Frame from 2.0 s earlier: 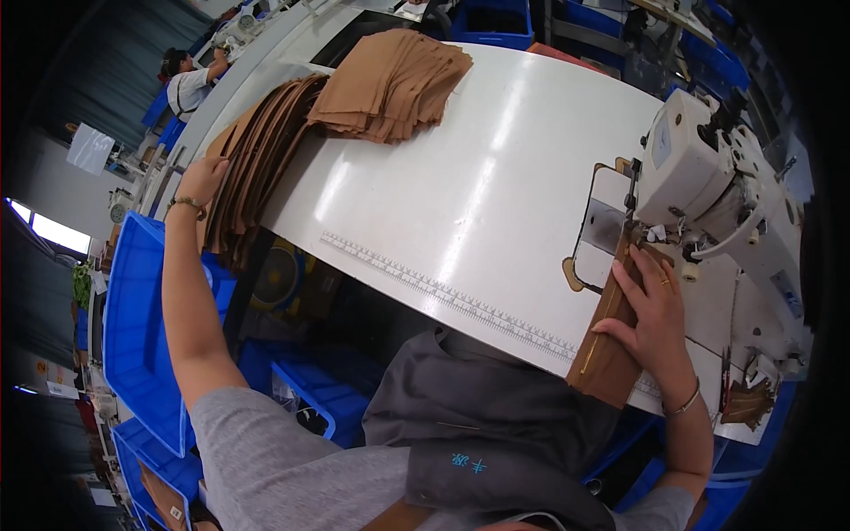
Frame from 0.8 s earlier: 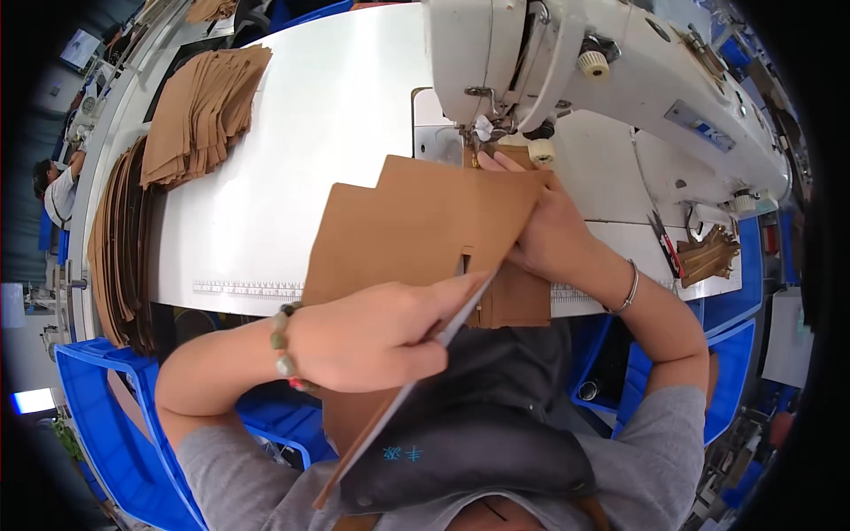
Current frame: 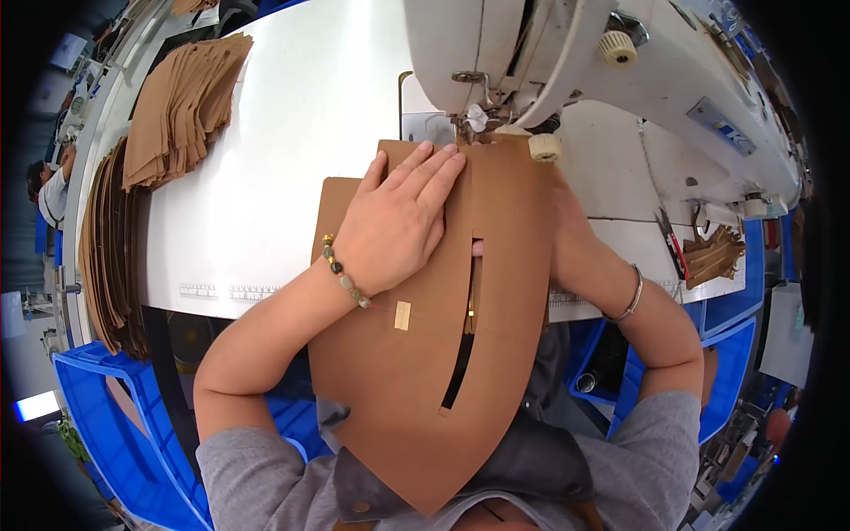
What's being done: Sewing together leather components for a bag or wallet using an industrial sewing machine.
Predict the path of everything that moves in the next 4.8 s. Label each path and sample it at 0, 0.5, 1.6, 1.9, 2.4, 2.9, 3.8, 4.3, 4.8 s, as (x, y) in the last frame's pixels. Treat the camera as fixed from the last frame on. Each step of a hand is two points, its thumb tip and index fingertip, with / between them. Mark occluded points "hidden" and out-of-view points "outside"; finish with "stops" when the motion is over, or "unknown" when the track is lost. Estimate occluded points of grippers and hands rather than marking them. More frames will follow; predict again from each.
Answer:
brown leather panel with zipper slot: (438, 292) hidden (429, 247) (429, 246) (429, 246) (429, 245) (429, 244) (430, 241) (429, 236)
brown pocket piece with gold zipper: (474, 285) (475, 282) (471, 233) (471, 232) (470, 234) (470, 234) (474, 234) (474, 232) (480, 228)
right hand: (478, 242)/(479, 172) (475, 249)/(479, 178) (478, 245)/(467, 181) (478, 246)/(468, 179) (480, 248)/(469, 184) (485, 243)/(469, 185) (497, 244)/(477, 189) (590, 186)/(596, 186) unknown

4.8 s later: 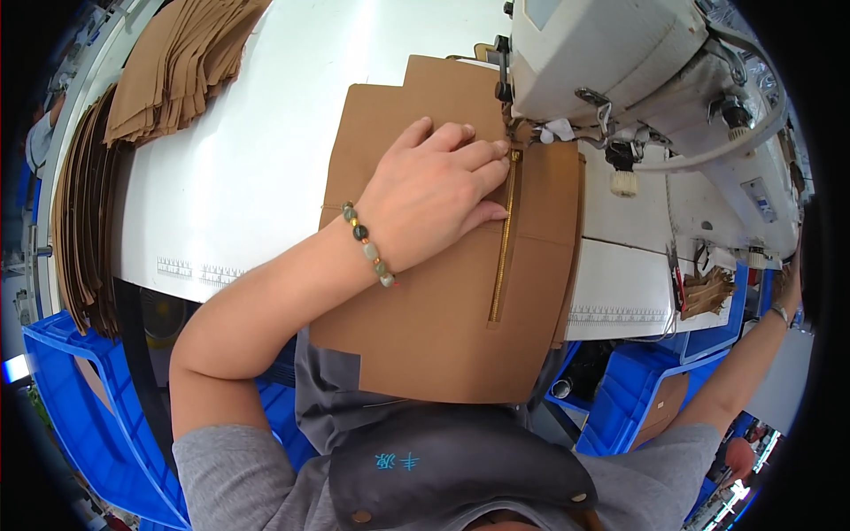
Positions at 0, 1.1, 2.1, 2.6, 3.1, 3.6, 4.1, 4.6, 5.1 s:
brown pocket piece with gold zipper: (507, 236) (513, 238) (498, 237) (492, 234) (497, 237) (497, 240) (500, 238) (500, 229) (498, 222)
sewing machine handwheel: (794, 239) (803, 229) (800, 261) hidden hidden hidden hidden hidden hidden
left hand: (495, 211)/(499, 163) (498, 208)/(499, 162) (493, 220)/(495, 158) (487, 215)/(492, 157) (488, 221)/(494, 161) (487, 227)/(501, 171) (483, 226)/(497, 175) (485, 214)/(498, 162) (486, 205)/(497, 155)
right hand: (804, 229)/(800, 228) (797, 251)/(792, 244) (787, 273)/(792, 254) (606, 135)/(597, 125) (593, 144)/(582, 135) (521, 189)/(525, 169) (514, 197)/(517, 175) (514, 191)/(520, 170) (514, 184)/(526, 169)

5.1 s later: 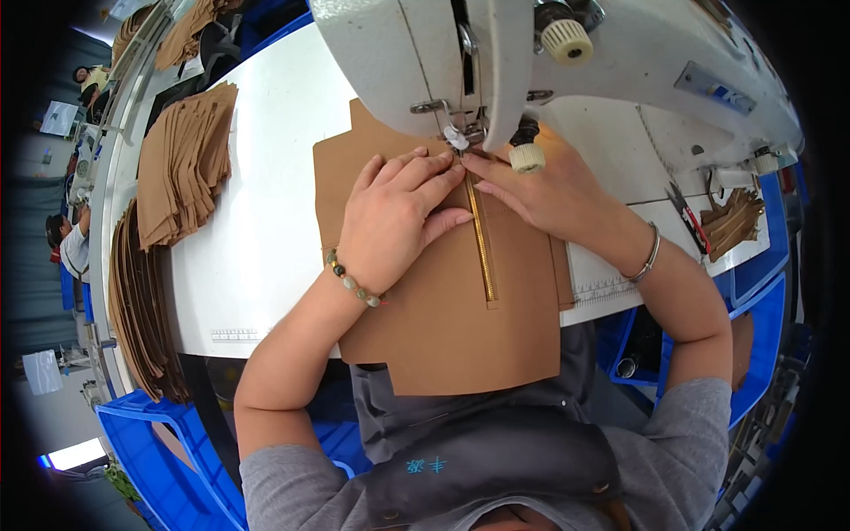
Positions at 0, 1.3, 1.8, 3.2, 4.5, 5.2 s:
brown leather panel with zipper slot: (441, 250) (420, 215) (419, 211) (443, 234) (444, 237) (442, 243)
brown pocket piece with gold zipper: (479, 228) (507, 283) (518, 265) (480, 223) stops
left hand: (462, 217)/(456, 168) (425, 300)/(428, 278) (407, 295)/(414, 266) (456, 348)/(484, 305) (479, 311)/(470, 226) (482, 319)/(466, 229)
right hand: (481, 188)/(487, 170) (532, 307)/(537, 291) (506, 310)/(499, 300) (521, 339)/(505, 322) (513, 334)/(511, 317) (494, 285)/(471, 200)

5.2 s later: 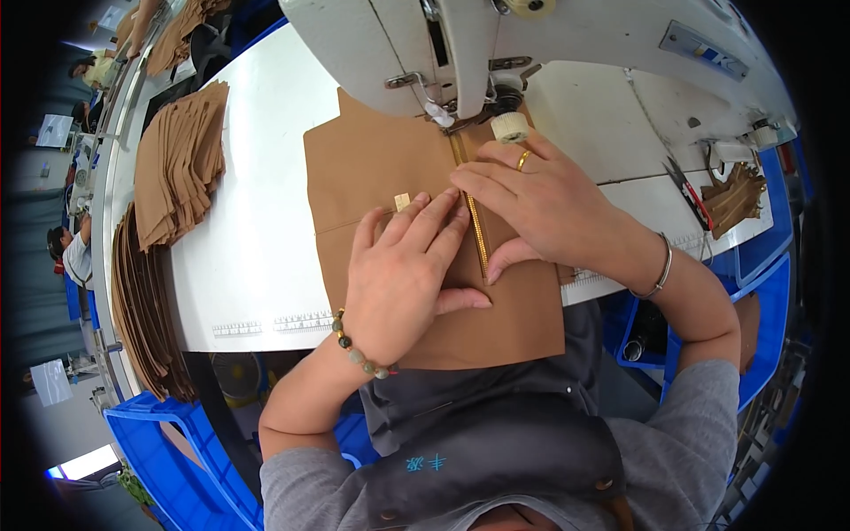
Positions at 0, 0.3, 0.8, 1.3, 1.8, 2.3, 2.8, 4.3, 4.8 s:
brown leather panel with zipper slot: (436, 226) (436, 225) (431, 198) (431, 170) (427, 160) (417, 131) (407, 126) (393, 127) (391, 125)
brown pocket piece with gold zipper: (474, 210) (472, 206) (469, 183) (462, 163) (461, 158) (456, 144) (457, 141) hidden hidden
left hand: (480, 302)/(459, 211) (479, 302)/(460, 211) (473, 262)/(453, 173) (465, 226)/(438, 150) (466, 247)/(458, 198) (458, 202)/(445, 157) (461, 207)/(448, 159) (469, 207)/(447, 149) (468, 197)/(444, 146)
right hand: (491, 267)/(464, 181) (502, 289)/(485, 207) (501, 273)/(487, 194) (491, 244)/(476, 174) (493, 255)/(483, 198) (480, 217)/(476, 161) (482, 218)/(477, 162) (482, 189)/(475, 152) (480, 182)/(473, 144)

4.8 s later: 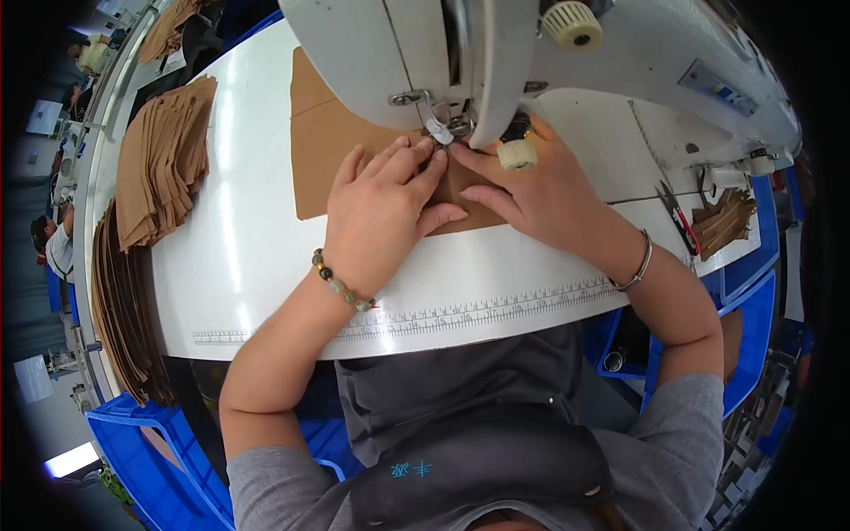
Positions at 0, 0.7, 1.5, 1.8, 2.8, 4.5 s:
brown leather panel with zipper slot: (382, 134) (359, 112) (364, 109) (363, 110) (364, 107) (371, 112)

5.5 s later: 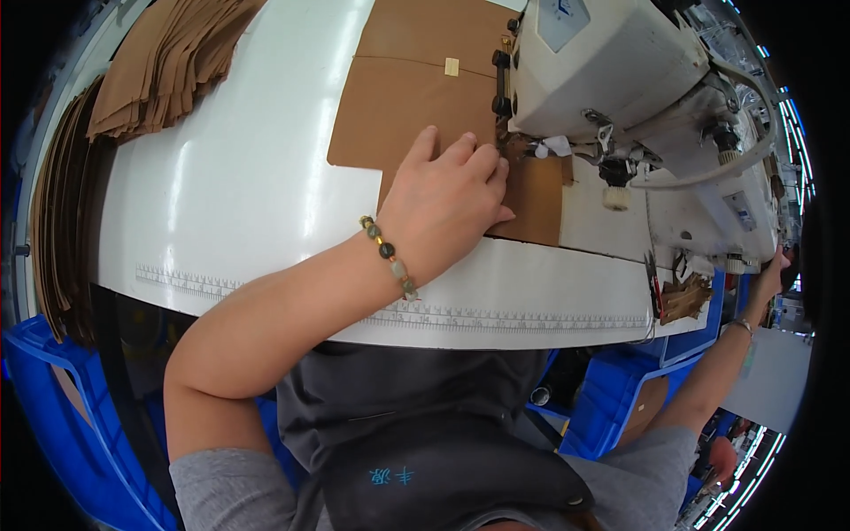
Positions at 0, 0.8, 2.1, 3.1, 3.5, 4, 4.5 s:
brown leather panel with zipper slot: (452, 106) (443, 98) (575, 177) (570, 189) (577, 216) (586, 209) (509, 169)
brown pocket piece with gold zipper: hidden hidden (564, 252) (566, 253) (582, 293) (608, 224) (548, 184)
sewing machine handwheel: (778, 228) (767, 238) (759, 249) (762, 246) (793, 261) stops
left hand: (498, 213)/(497, 165) (516, 244)/(520, 204) (514, 215)/(542, 189) (520, 197)/(537, 173) (539, 241)/(556, 210) (549, 234)/(574, 199) (475, 209)/(496, 173)
right hand: (777, 247)/(773, 243) (757, 264)/(753, 249) (759, 253)/(759, 244) (767, 242)/(761, 236) (622, 359)/(623, 343) (586, 208)/(592, 187) (667, 283)/(681, 266)

